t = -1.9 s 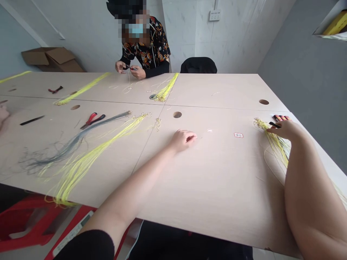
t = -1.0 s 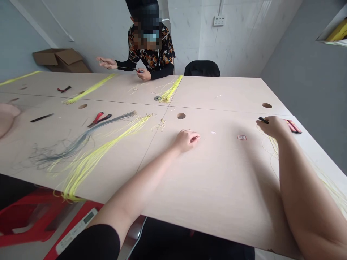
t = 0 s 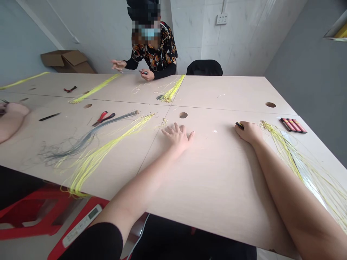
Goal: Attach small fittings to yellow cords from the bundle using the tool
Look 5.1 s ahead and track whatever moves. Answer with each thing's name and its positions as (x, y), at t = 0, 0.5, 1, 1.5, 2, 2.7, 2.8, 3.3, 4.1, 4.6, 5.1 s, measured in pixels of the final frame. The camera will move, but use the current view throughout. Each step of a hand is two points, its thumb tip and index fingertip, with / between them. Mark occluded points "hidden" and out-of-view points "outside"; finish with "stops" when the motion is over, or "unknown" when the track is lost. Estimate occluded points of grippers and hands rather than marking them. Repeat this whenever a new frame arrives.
black and yellow lighter-like tool: (240, 126) (240, 125) (240, 126) (240, 126) (240, 126) (240, 126) (240, 126) (240, 125) (240, 127) (219, 127) (214, 128)
left hand: (193, 132)/(183, 127) (193, 133)/(181, 126) (192, 134)/(181, 126) (192, 134)/(181, 126) (192, 134)/(190, 130) (204, 145)/(207, 147) (203, 142)/(207, 142) (197, 137)/(200, 136) (195, 137)/(198, 139) (198, 136)/(201, 138) (196, 135)/(201, 136)
right hand: (236, 127)/(238, 131) (237, 128)/(239, 133) (236, 128)/(240, 133) (236, 129)/(240, 134) (237, 129)/(240, 134) (236, 129)/(240, 134) (237, 129)/(240, 134) (236, 129)/(240, 134) (236, 129)/(241, 133) (211, 128)/(215, 133) (208, 131)/(208, 135)

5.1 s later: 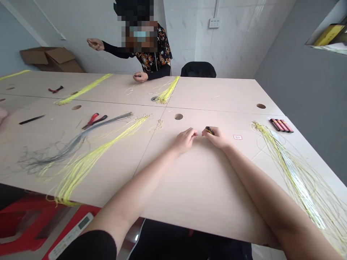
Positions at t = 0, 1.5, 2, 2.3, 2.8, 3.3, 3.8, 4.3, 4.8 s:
left hand: (193, 136)/(197, 137) (196, 137)/(197, 138) (197, 140)/(195, 141) (197, 140)/(193, 143) stops
right hand: (204, 133)/(204, 137) (201, 141)/(202, 143) (202, 141)/(204, 142) (202, 141)/(204, 143) (202, 140)/(201, 141) stops

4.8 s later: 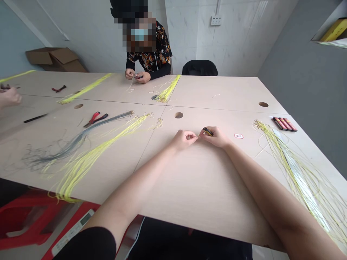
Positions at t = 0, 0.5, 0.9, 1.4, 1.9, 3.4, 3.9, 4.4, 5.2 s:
black and yellow lighter-like tool: (208, 131) (208, 132) (208, 132) (207, 132) (207, 132) (209, 131) (212, 129) (234, 125) (213, 122)
thin yellow cord with small fitting: (199, 136) (199, 137) (199, 137) (198, 138) (198, 137) (198, 133) (200, 134) (198, 134) (195, 130)
left hand: (198, 138)/(194, 143) (198, 139)/(195, 143) (199, 139)/(194, 143) (199, 139)/(195, 143) (198, 139)/(194, 143) (195, 133)/(192, 138) (196, 134)/(193, 139) (196, 135)/(192, 139) (193, 131)/(189, 137)
right hand: (202, 136)/(201, 137) (201, 137)/(201, 139) (202, 137)/(201, 139) (200, 137)/(200, 138) (200, 136)/(200, 138) (202, 135)/(204, 138) (205, 130)/(207, 134) (227, 128)/(228, 131) (205, 119)/(209, 124)

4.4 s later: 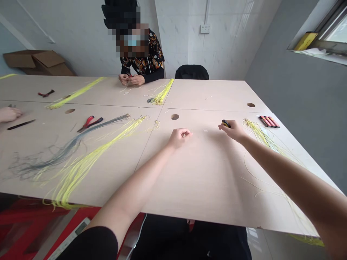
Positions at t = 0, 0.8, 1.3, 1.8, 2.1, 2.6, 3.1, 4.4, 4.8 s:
black and yellow lighter-like tool: (226, 123) (208, 122) (199, 129) (195, 135) (195, 137) (194, 137) (195, 135) (197, 129) (201, 128)
thin yellow cord with small fitting: (194, 133) (191, 130) stops
left hand: (193, 134)/(189, 138) (190, 131)/(186, 136) (187, 128)/(186, 133) (190, 130)/(189, 135) (190, 130)/(189, 135) (191, 129)/(189, 135) stops
right hand: (220, 126)/(221, 129) (200, 119)/(203, 124) (192, 130)/(197, 134) (191, 131)/(196, 139) (191, 132)/(195, 140) (190, 133)/(195, 140) (192, 131)/(195, 138) (191, 128)/(195, 134) (193, 129)/(193, 128)

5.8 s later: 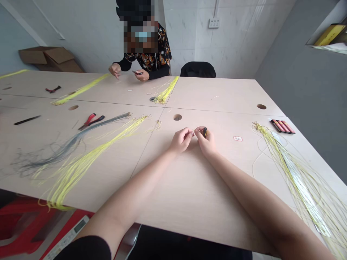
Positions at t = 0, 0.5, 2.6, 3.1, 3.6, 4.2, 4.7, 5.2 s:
black and yellow lighter-like tool: (204, 132) (209, 129) hidden (273, 121) (267, 122) (215, 131) stops
thin yellow cord with small fitting: (194, 131) (199, 129) hidden (263, 126) (258, 126) hidden hidden hidden
small yellow cord fitting: hidden hidden hidden hidden hidden hidden (158, 124) (167, 129)
left hand: (194, 132)/(192, 137) (192, 133)/(190, 134) (189, 136)/(191, 130) (189, 136)/(192, 132) (189, 136)/(192, 134) (184, 134)/(175, 129) (182, 133)/(174, 129) (183, 134)/(180, 132)
right hand: (195, 130)/(195, 133) (201, 128)/(202, 130) unknown

